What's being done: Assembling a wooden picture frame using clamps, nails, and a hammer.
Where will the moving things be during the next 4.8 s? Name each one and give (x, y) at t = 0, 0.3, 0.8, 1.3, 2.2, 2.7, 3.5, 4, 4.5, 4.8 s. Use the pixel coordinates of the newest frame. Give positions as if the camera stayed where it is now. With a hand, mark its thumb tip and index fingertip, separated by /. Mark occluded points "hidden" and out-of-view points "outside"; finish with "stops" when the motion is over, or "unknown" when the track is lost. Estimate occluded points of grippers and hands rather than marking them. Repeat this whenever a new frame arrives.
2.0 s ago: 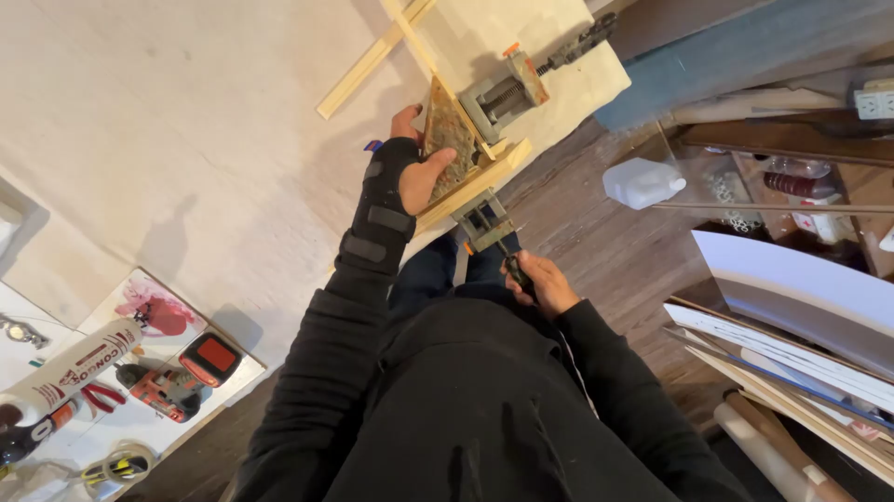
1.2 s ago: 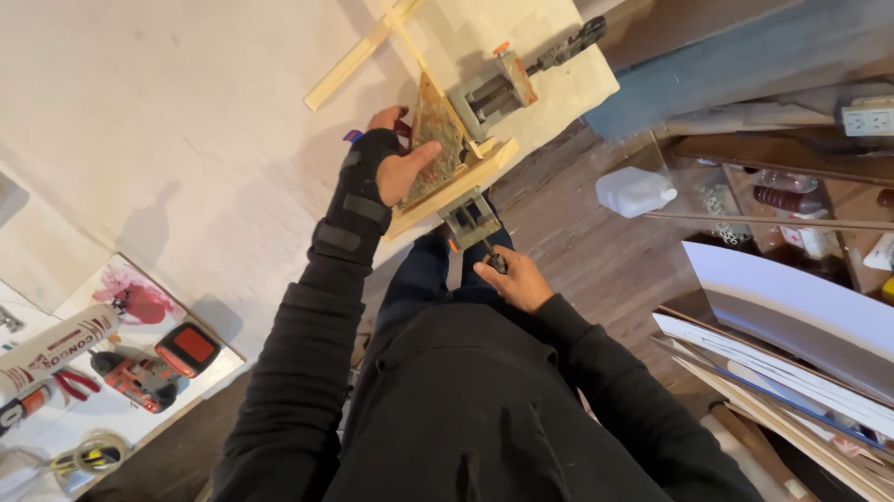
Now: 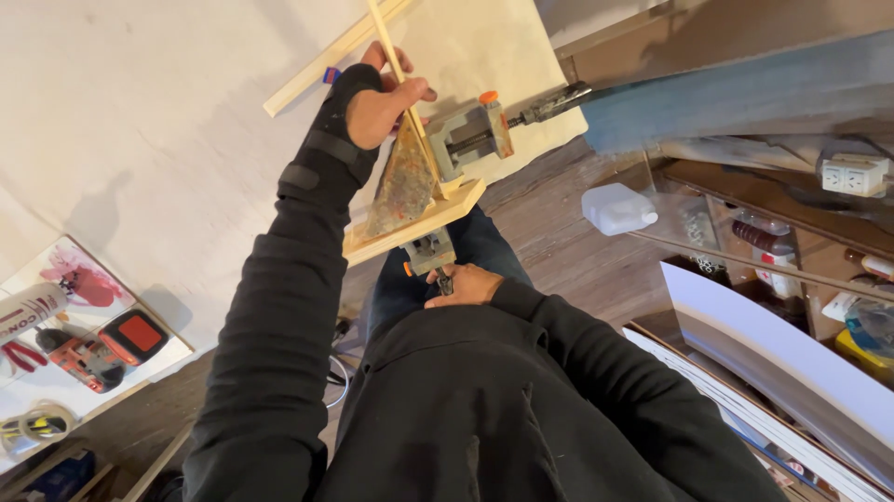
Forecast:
metal corner clamp: (423, 179) (425, 181) (428, 183) (498, 183) (497, 194) (490, 188) stops
long thin wooden strip: (395, 67) (394, 65) (428, 64) (553, 83) (539, 108) (548, 104) (547, 104) (540, 106) (551, 105) (541, 107)
short mitred wooden piece: (416, 224) (418, 227) (424, 224) (446, 210) stops
shorter thin wooden strip: (358, 237) (355, 243) (361, 223) (338, 113) (354, 103) (352, 91) (344, 87) (341, 80) stops
left hand: (416, 81)/(404, 70) (419, 91)/(406, 78) (450, 91)/(438, 64) (535, 124)/(531, 100) (474, 144)/(529, 117) (472, 149)/(533, 118) (462, 151)/(515, 102) (467, 151)/(510, 109) (469, 156)/(511, 110) (462, 156)/(504, 112)
right hand: (431, 306)/(433, 281) (483, 276)/(491, 262) (560, 150)/(567, 117) (551, 242)/(568, 223) (537, 255)/(555, 237) (552, 225)/(533, 246) (594, 150)/(599, 140) (595, 55)/(585, 62) (535, 247)/(558, 225) (554, 229)/(542, 236)

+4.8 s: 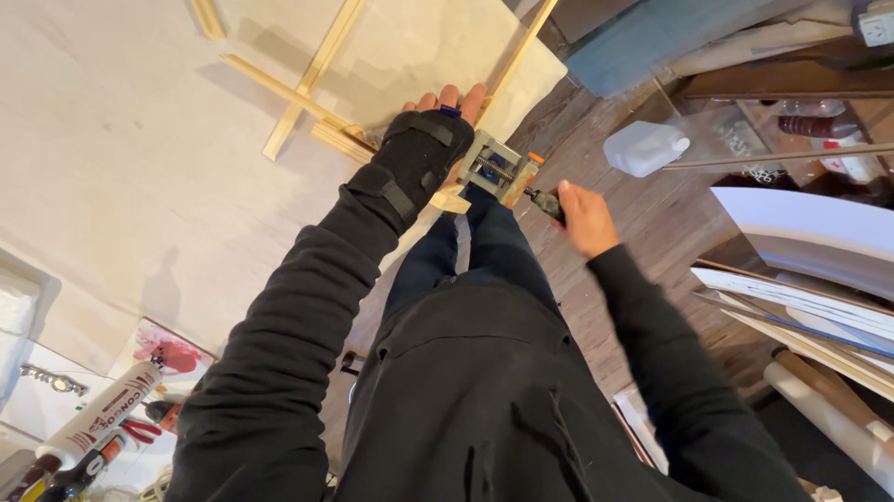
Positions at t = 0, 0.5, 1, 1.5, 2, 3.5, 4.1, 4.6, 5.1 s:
metal corner clamp: (482, 165) (483, 165) (460, 147) (454, 146) (457, 147) (445, 144) (433, 134) (439, 134) (440, 141)
long thin wooden strip: (508, 67) (511, 65) (511, 67) (511, 68) (516, 59) (422, 51) (347, 29) (345, 12) outside
short mitred wooden piece: (447, 202) (448, 201) (422, 188) (418, 189) (420, 191) (434, 190) (436, 176) (444, 177) (446, 177)
shorter thin wooden strip: (313, 107) (314, 105) (309, 101) (310, 103) (310, 106) (365, 204) (383, 216) (372, 211) (379, 221)
grooved wooden moulding strip: (207, 18) (207, 18) (207, 18) (207, 18) (207, 18) (207, 18) (207, 18) (207, 18) outside
left hand: (449, 140)/(475, 84) (452, 139)/(477, 83) (434, 151)/(439, 78) (442, 148)/(420, 122) (443, 150)/(424, 124) (341, 207)/(351, 195) (366, 235)/(369, 223) (355, 215)/(349, 209) outside
right hand: (565, 183)/(556, 194) (522, 205)/(544, 193) (581, 88)/(582, 85) outside (519, 201)/(542, 199) (459, 272)/(455, 278) (487, 246)/(505, 255) (483, 247)/(498, 261) (483, 245)/(493, 255)

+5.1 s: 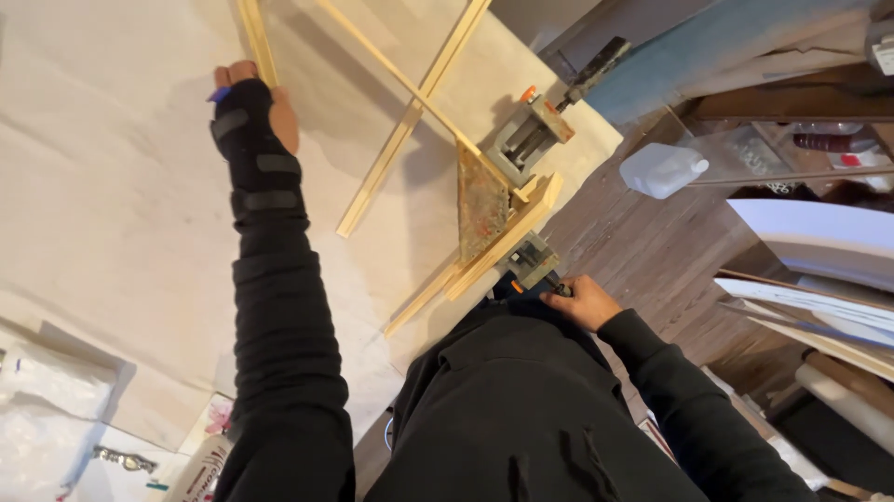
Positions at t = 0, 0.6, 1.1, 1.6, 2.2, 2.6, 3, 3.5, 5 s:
long thin wooden strip: (412, 88) (418, 99) (431, 112) stops
short mitred wooden piece: (507, 237) (503, 245) (504, 244) (506, 238) (506, 238) (498, 241) (471, 260) (464, 247) (466, 247)
grooved wooden moulding strip: (257, 39) (282, 56) stops
left hand: (275, 95)/(255, 76) (385, 218)/(378, 210) (424, 302)/(423, 285) (435, 291)/(434, 279) (437, 290)/(434, 276) (434, 288)/(431, 282) (439, 282)/(436, 279) (427, 281)/(428, 277) (434, 277)/(433, 274)
right hand: (545, 297)/(552, 304) (540, 302)/(549, 310) (544, 308)/(559, 316) (554, 295)/(556, 291) (546, 294)/(573, 253) (505, 270)/(552, 204) (507, 273)/(515, 236) (557, 308)/(575, 273) (546, 216)/(549, 198)

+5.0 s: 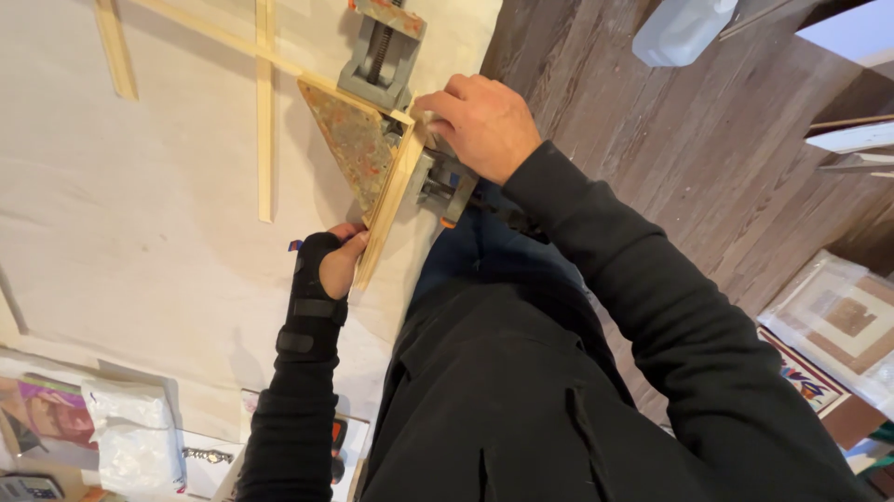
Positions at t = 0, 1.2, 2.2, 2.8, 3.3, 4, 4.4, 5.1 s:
shorter thin wooden strip: (369, 230) (374, 234) (371, 229) (378, 224) (383, 219) (392, 215) (392, 216) (400, 218)
left hand: (364, 235)/(370, 232) (366, 236)/(373, 233) (366, 238)/(360, 235) (342, 283)/(346, 270) (352, 276)/(358, 268) stops
right hand: (433, 130)/(420, 108) (460, 167)/(461, 141) (453, 198)/(427, 164) (432, 203)/(424, 162) (417, 197)/(407, 151) (414, 199)/(405, 150) (414, 197)/(406, 150) (483, 233)/(506, 224)

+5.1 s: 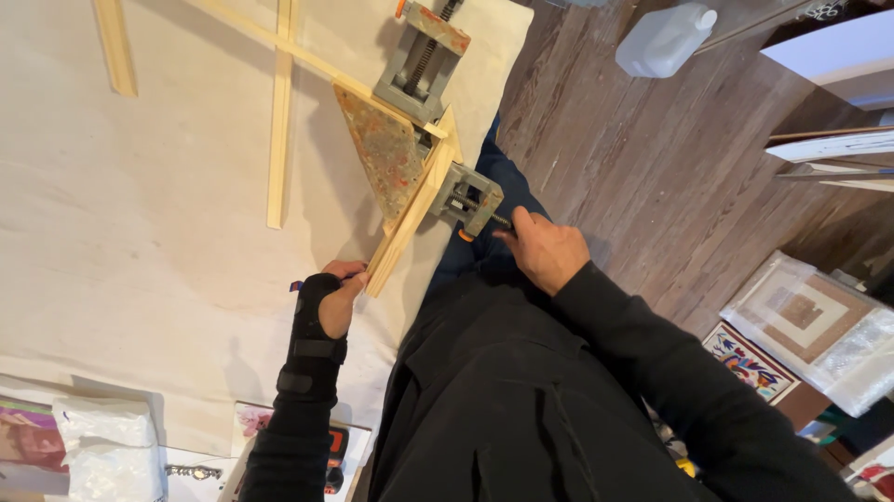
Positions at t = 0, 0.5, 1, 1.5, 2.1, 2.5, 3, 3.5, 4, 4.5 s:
metal corner clamp: (404, 145) (406, 144) (423, 146) (424, 149) (421, 151) (408, 149) (396, 144) stops
long thin wooden strip: (296, 53) (296, 53) (296, 53) (296, 53) (296, 53) (296, 53) (296, 53) (296, 53) (295, 44) (327, 58)
shorter thin wooden strip: (398, 219) (401, 216) (387, 249) (386, 234) (386, 235) (387, 216) (387, 216) (387, 216) (397, 200) (389, 218)
left hand: (362, 276)/(365, 269) (363, 275)/(364, 268) (426, 136)/(426, 116) (421, 107)/(419, 89) (438, 111)/(433, 92) (387, 131)/(395, 143) (383, 181)/(380, 185) (397, 168)/(382, 181) (398, 194)/(394, 215) (404, 280)/(393, 309)
right hand: (499, 236)/(522, 227) (494, 237)/(513, 234) (495, 243)/(511, 239) (497, 243)/(514, 252) (503, 229)/(521, 227) (504, 239)/(522, 226) (495, 238)/(519, 231) (489, 253)/(506, 255) (476, 170)/(502, 155) (437, 125)/(456, 129)

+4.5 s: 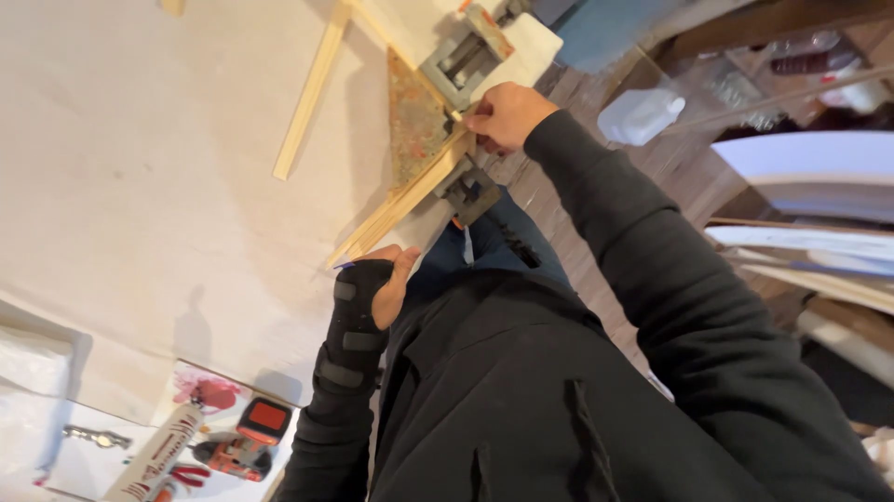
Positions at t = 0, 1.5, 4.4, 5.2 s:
metal corner clamp: (429, 128) (426, 131) (436, 152) (436, 132)
long thin wooden strip: (384, 36) (381, 35) hidden (420, 95)
short mitred wooden piece: (412, 195) (408, 192) (443, 208) (440, 186)
shorter thin wooden strip: (391, 204) (389, 194) (417, 217) (414, 198)
left hand: (414, 249)/(394, 277) (329, 246)/(329, 231) unknown
right hand: (467, 121)/(480, 130) (494, 256)/(492, 247) (511, 4)/(510, 1) outside

